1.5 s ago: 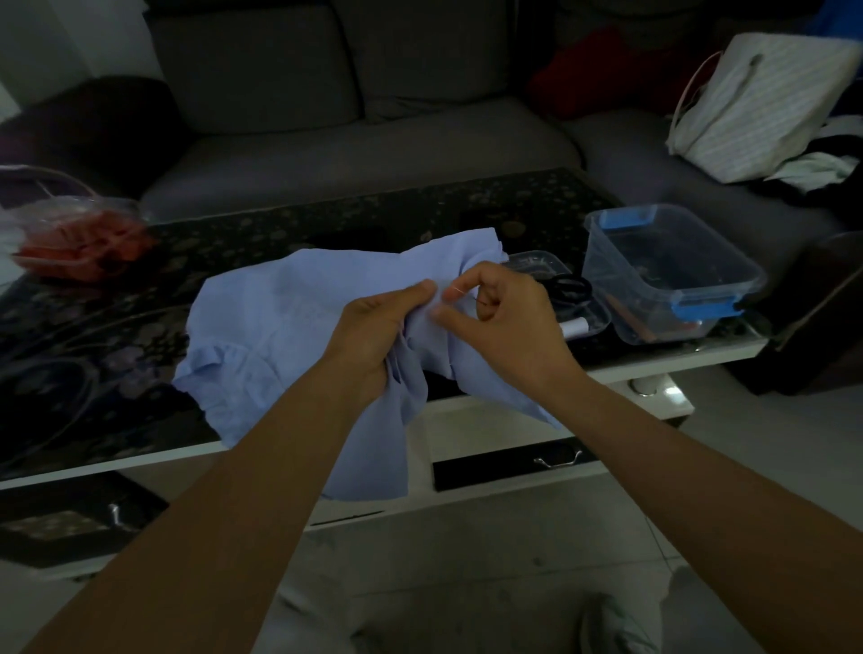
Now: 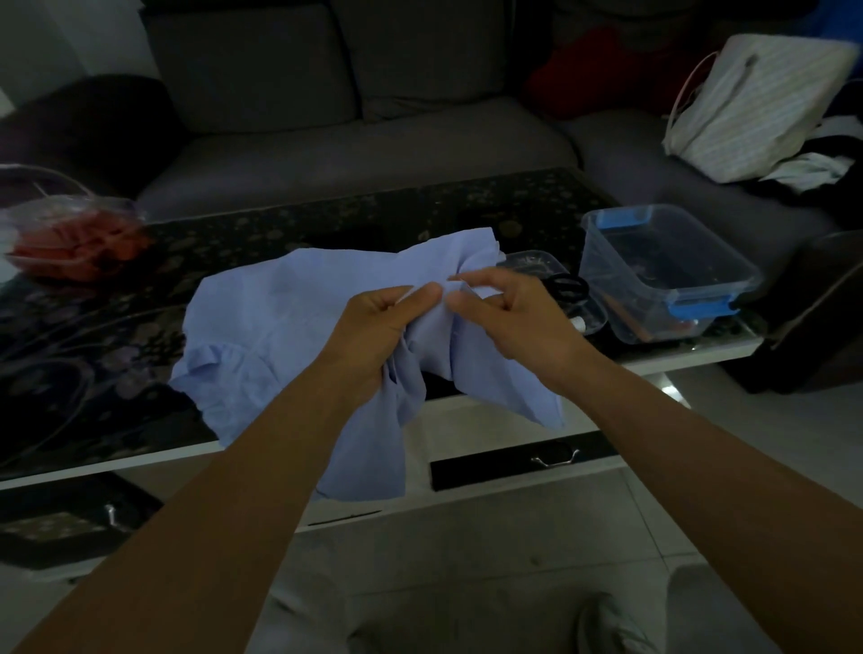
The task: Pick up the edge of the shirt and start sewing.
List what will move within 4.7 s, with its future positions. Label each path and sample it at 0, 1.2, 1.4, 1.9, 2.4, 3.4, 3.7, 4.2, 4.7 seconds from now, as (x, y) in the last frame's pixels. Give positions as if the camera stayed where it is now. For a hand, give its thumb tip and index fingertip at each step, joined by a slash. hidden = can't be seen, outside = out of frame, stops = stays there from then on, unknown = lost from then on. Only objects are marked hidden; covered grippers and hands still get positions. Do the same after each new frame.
left hand: (432, 286)/(439, 302) (435, 281)/(442, 290) (434, 281)/(442, 289) (435, 284)/(442, 292) (437, 292)/(431, 306) (438, 294)/(441, 315) (440, 294)/(448, 315) (440, 301)/(441, 327) (425, 284)/(432, 301)
right hand: (454, 294)/(452, 284) (482, 292)/(462, 291) (482, 293)/(459, 286) (481, 303)/(460, 276) (484, 307)/(475, 311) (460, 299)/(475, 315) (466, 299)/(457, 300) (450, 303)/(450, 301) (480, 473)/(480, 483)

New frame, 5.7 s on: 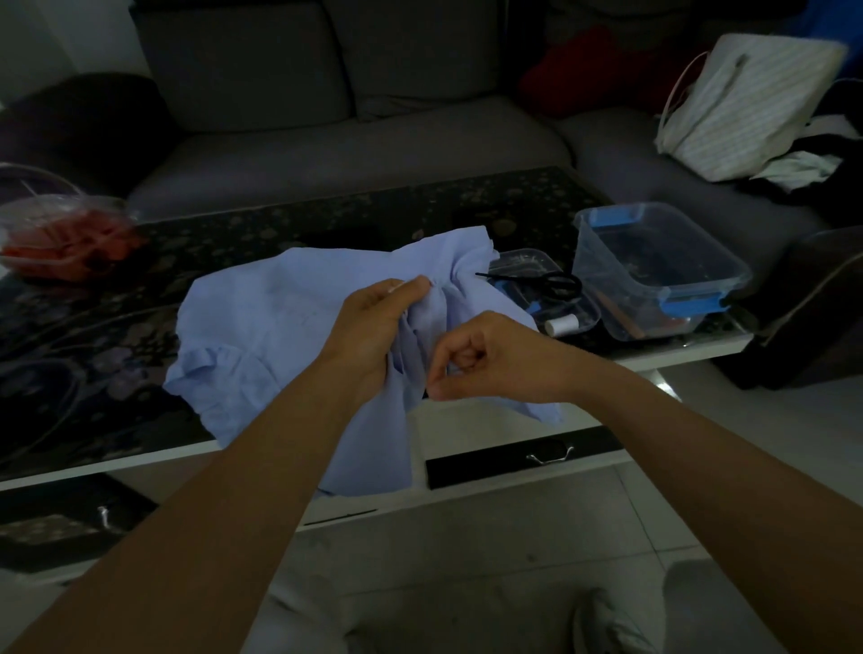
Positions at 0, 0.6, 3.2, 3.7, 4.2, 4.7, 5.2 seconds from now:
left hand: (427, 277)/(432, 291) (419, 289)/(427, 302) (434, 283)/(442, 296) (437, 293)/(439, 328) (434, 289)/(435, 320) (436, 296)/(443, 326) (419, 294)/(426, 315)
right hand: (430, 387)/(433, 387) (473, 290)/(474, 306) (474, 297)/(453, 300) (459, 298)/(466, 311) (471, 295)/(455, 296) (448, 302)/(447, 297) (438, 311)/(434, 315)

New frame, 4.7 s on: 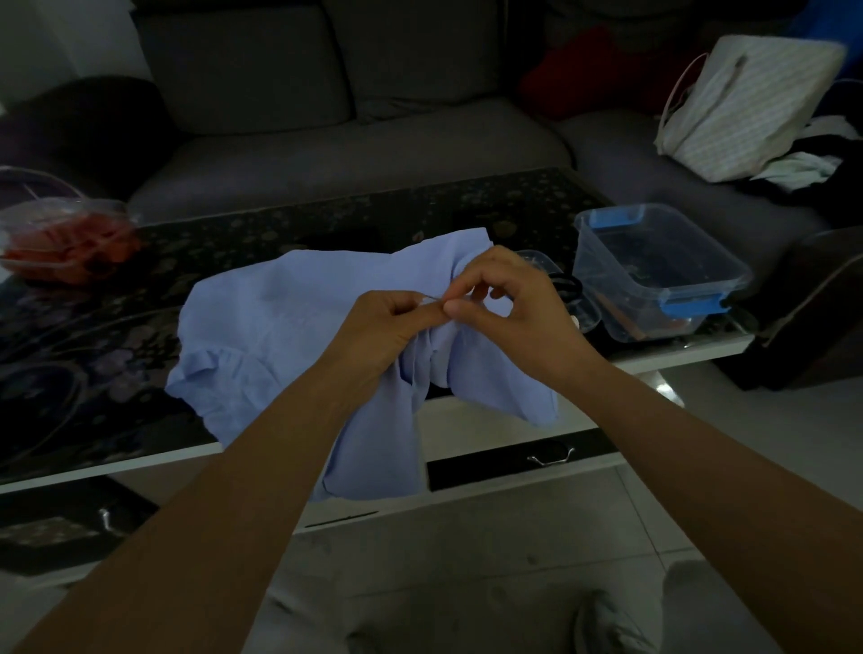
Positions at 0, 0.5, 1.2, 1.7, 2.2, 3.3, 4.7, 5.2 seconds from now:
sewing needle with thread: (434, 298) (435, 288) (458, 292) hidden hidden (475, 283) (455, 315) (449, 307)
left hand: (436, 298)/(444, 328) (419, 296)/(426, 317) (406, 297)/(418, 300) (408, 296)/(428, 297) (433, 297)/(440, 304) (432, 293)/(436, 300) (427, 305)/(426, 317) (416, 296)/(419, 306)
right hand: (449, 304)/(447, 299) (439, 313)/(434, 317) (437, 303)/(448, 303) (430, 357)/(430, 358) (456, 295)/(450, 299) (464, 291)/(465, 292) (466, 318)/(459, 320) (463, 307)/(460, 314)

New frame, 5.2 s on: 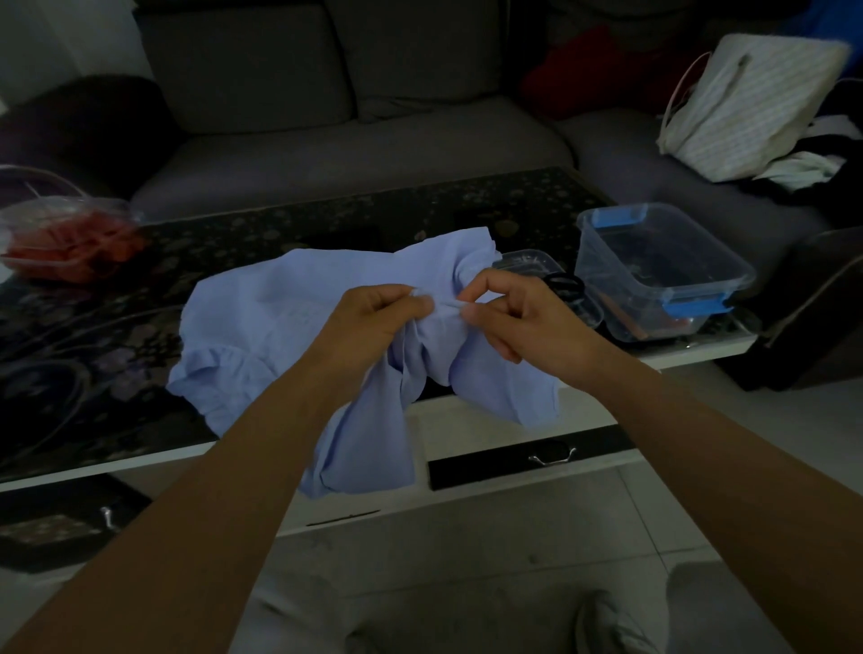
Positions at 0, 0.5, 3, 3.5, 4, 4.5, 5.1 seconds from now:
sewing needle with thread: (452, 306) hidden (460, 308) (463, 297) (465, 287) (468, 276) (450, 298)
left hand: (418, 295)/(421, 305) (426, 306)/(428, 325) unknown
right hand: (465, 306)/(462, 313) (465, 313)/(463, 321) (437, 310)/(445, 314) (443, 335)/(442, 329) (461, 298)/(464, 315) (481, 286)/(466, 276) (468, 298)/(447, 292)

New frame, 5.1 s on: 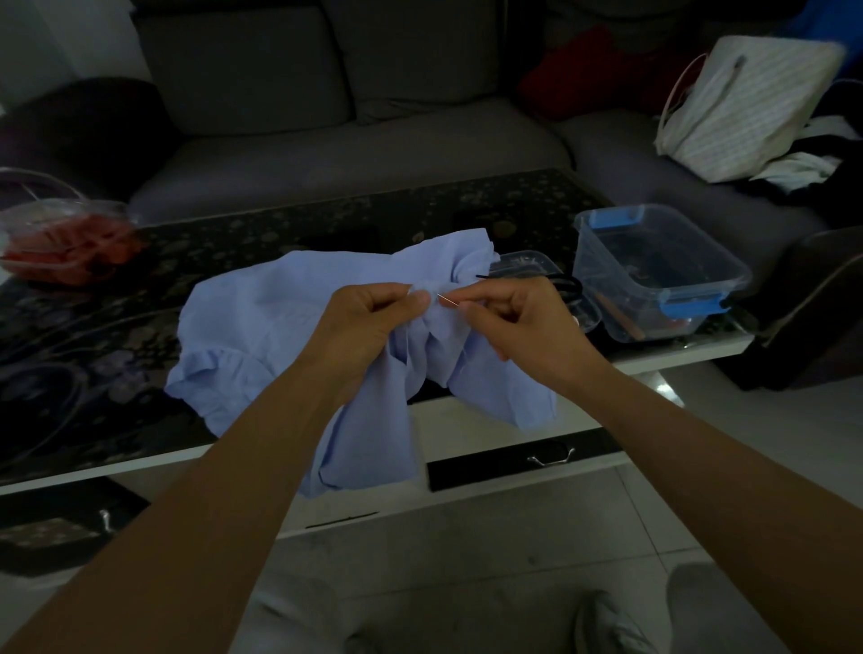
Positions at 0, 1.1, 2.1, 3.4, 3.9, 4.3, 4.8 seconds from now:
sewing needle with thread: (448, 299) (452, 304) hidden hidden hidden hidden (448, 336)
left hand: (432, 289)/(433, 281) (429, 293)/(434, 293) (433, 311)/(448, 331) (418, 304)/(430, 320) (415, 290)/(419, 296) (417, 294)/(432, 304) (418, 285)/(424, 288)
right hand: (465, 299)/(444, 293) (467, 303)/(459, 310) (452, 308)/(466, 328) (433, 302)/(439, 307) (452, 372)/(449, 385) (435, 302)/(447, 311) (440, 382)/(448, 385)

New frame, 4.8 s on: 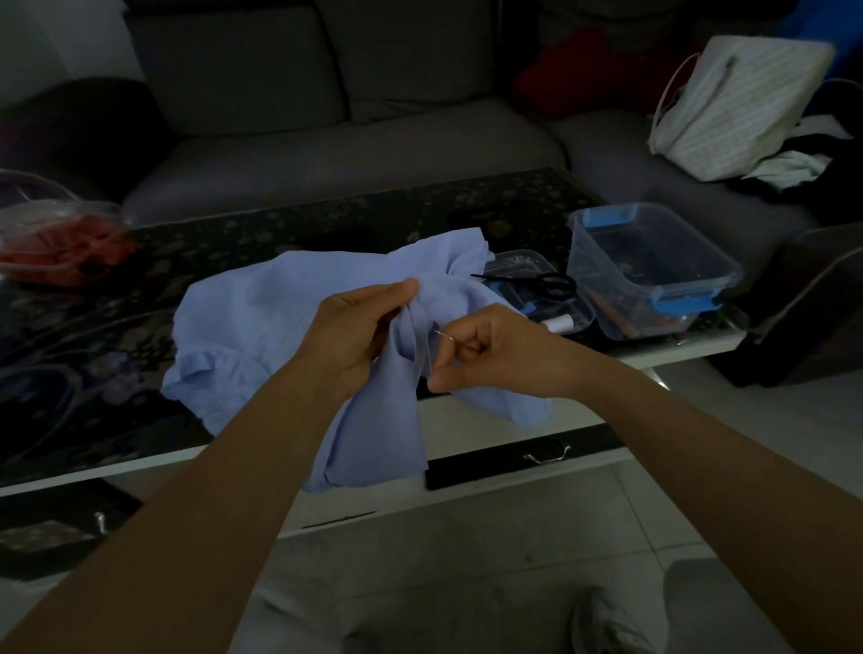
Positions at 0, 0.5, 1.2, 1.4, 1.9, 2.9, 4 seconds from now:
sewing needle with thread: (442, 334) (460, 304) (482, 264) (469, 268) (461, 277) (443, 297) hidden
left hand: (412, 284)/(418, 287) (423, 293)/(430, 298) (422, 291)/(427, 299) (421, 290)/(427, 298) (423, 289)/(428, 297) (441, 293)/(463, 294) (420, 281)/(425, 289)
right hand: (434, 380)/(442, 383) (454, 284)/(450, 266) (477, 277)/(469, 270) (467, 283)/(458, 296) (451, 300)/(458, 312) (457, 301)/(436, 292) (458, 303)/(439, 300)

